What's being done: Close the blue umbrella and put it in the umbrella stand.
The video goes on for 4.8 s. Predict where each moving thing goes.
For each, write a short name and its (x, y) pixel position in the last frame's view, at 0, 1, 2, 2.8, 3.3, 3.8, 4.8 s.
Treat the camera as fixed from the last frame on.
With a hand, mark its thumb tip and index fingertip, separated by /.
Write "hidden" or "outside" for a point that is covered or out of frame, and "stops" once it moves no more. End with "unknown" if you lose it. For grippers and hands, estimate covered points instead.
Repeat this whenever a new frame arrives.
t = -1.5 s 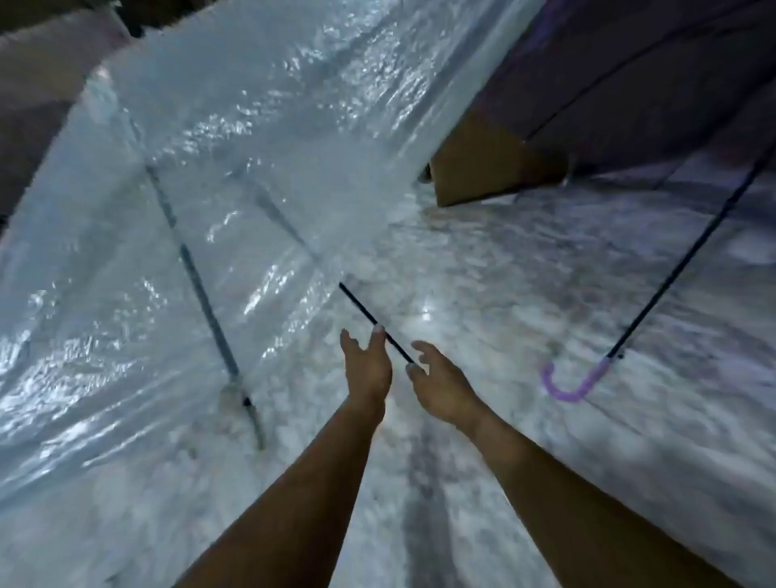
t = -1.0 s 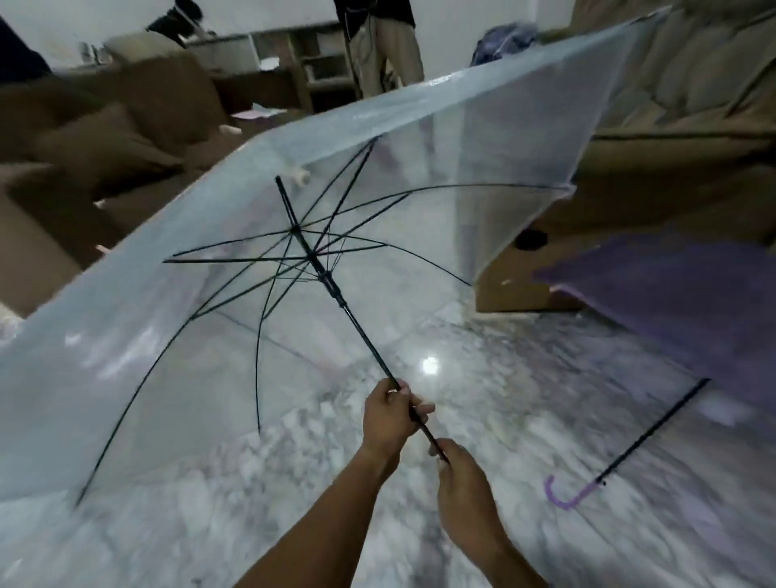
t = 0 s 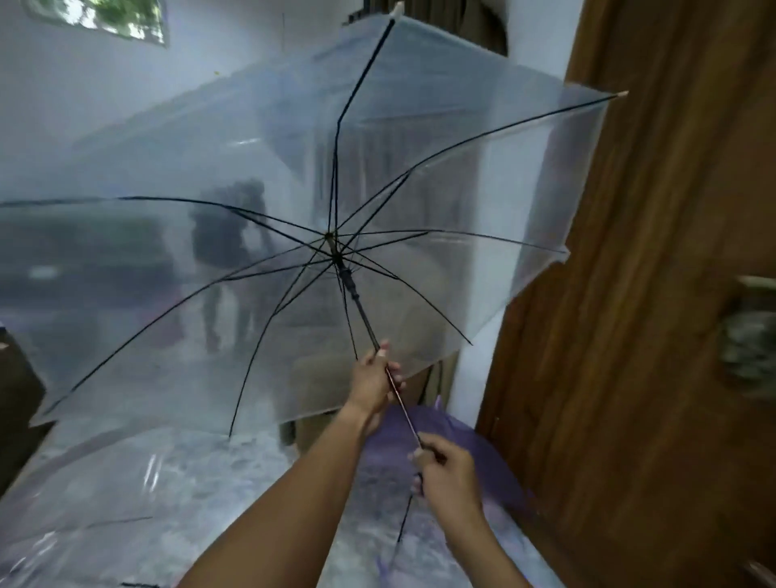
blue translucent umbrella: (343, 264) hidden hidden hidden hidden hidden outside
left hand: (382, 354)/(389, 347) outside outside outside unknown

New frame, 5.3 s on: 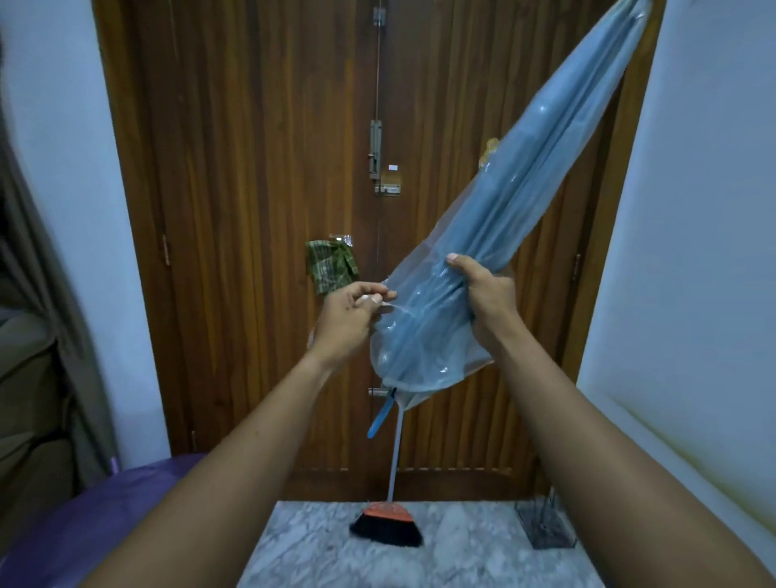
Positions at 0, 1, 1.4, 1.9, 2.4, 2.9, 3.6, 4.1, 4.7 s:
blue translucent umbrella: (491, 230) (491, 230) (444, 241) (397, 230) (363, 220) (392, 261) (429, 277) (434, 282) (441, 266)
left hand: (378, 298)/(388, 296) (509, 339)/(505, 314) (461, 324)/(468, 304) (422, 296)/(419, 287) (421, 254)/(416, 268) (432, 243)/(444, 258) (454, 288)/(459, 287) (463, 291)/(473, 287) (464, 271)/(476, 281)
right hand: (444, 257)/(455, 254) (466, 261)/(462, 258) (474, 310)/(468, 322) (468, 302)/(464, 308) (449, 301)/(439, 294) (456, 314)/(450, 303) (516, 257)/(510, 263) (491, 268)/(486, 291) (454, 346)/(457, 277)

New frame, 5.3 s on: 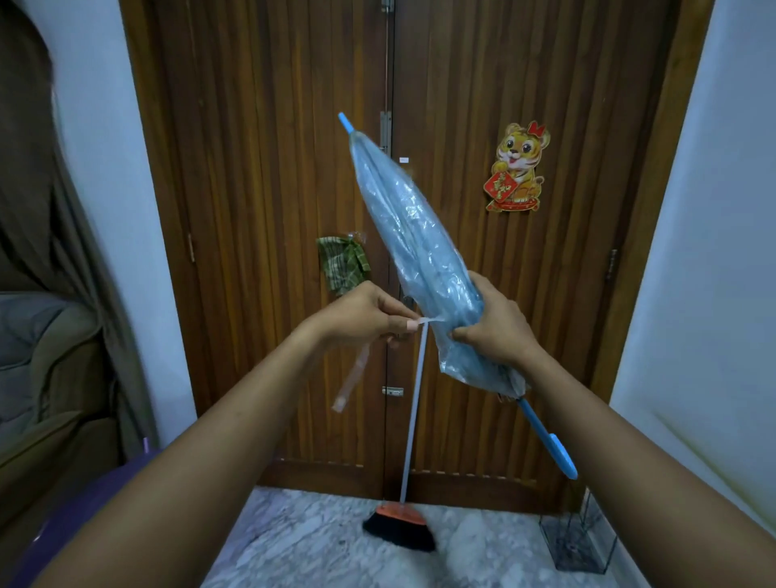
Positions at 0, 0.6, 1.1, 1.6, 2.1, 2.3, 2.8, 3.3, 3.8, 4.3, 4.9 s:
blue translucent umbrella: (436, 273) (403, 291) (385, 308) (345, 311) (325, 279) (386, 248) (436, 234) (446, 259) (398, 260) (364, 291) (341, 289)
left hand: (417, 325)/(420, 324) (438, 304)/(444, 291) (426, 280)/(448, 264) (436, 266)/(424, 282) (425, 238)/(423, 255) (382, 300)/(377, 305) (429, 297)/(427, 317) (413, 308)/(412, 302) (435, 319)/(454, 305) (456, 289)/(448, 289) (441, 289)/(425, 292)
right hand: (445, 334)/(462, 268) (449, 350)/(449, 285) (439, 352)/(432, 300) (430, 346)/(423, 276) (439, 341)/(427, 309) (436, 333)/(432, 310) (460, 318)/(457, 296) (473, 330)/(473, 304) (457, 326)/(463, 293) (456, 328)/(460, 313) (432, 347)/(451, 335)

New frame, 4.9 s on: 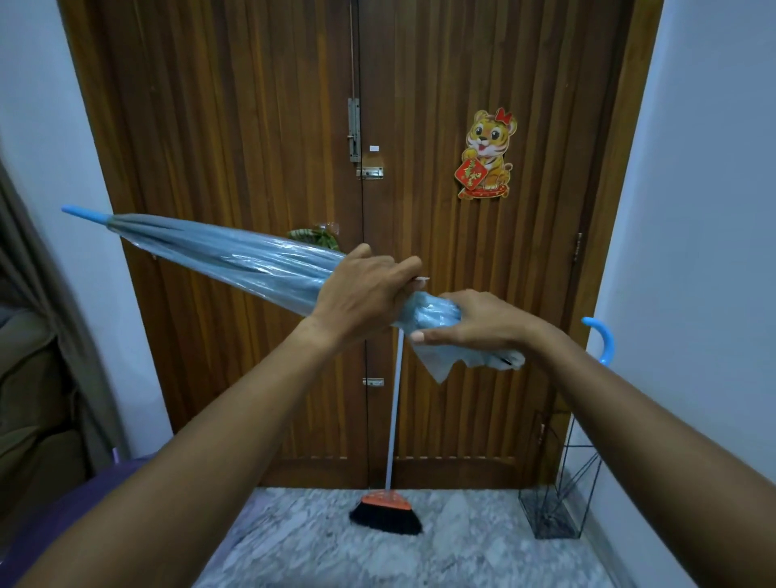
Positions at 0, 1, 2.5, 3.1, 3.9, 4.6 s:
blue translucent umbrella: (318, 281) (309, 304) (353, 329) (352, 334) (346, 351) (487, 359)
left hand: (420, 277)/(404, 281) (404, 298)/(383, 309) (384, 311)/(383, 310) (385, 316)/(387, 313) (373, 339)/(389, 328) (497, 354)/(497, 346)
right hand: (414, 335)/(431, 323) (402, 330)/(414, 342) (422, 331)/(430, 303) (419, 328)/(427, 304) (412, 319)/(414, 294) (494, 311)/(507, 296)

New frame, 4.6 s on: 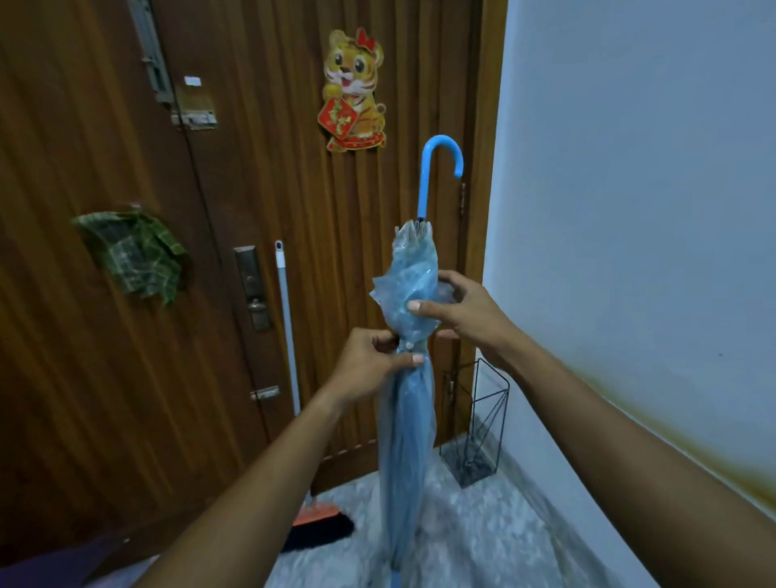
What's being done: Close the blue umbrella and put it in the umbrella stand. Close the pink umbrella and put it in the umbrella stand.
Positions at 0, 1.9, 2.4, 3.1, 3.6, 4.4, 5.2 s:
blue translucent umbrella: (410, 370) (473, 428) (467, 423) stops
left hand: (421, 359)/(418, 346) (465, 362)/(468, 364) (456, 345)/(458, 344) (273, 468)/(273, 465) outside unknown
right hand: (410, 303)/(421, 275) (474, 363)/(476, 360) (466, 349)/(473, 347) (318, 421)/(312, 416) outside outside unknown

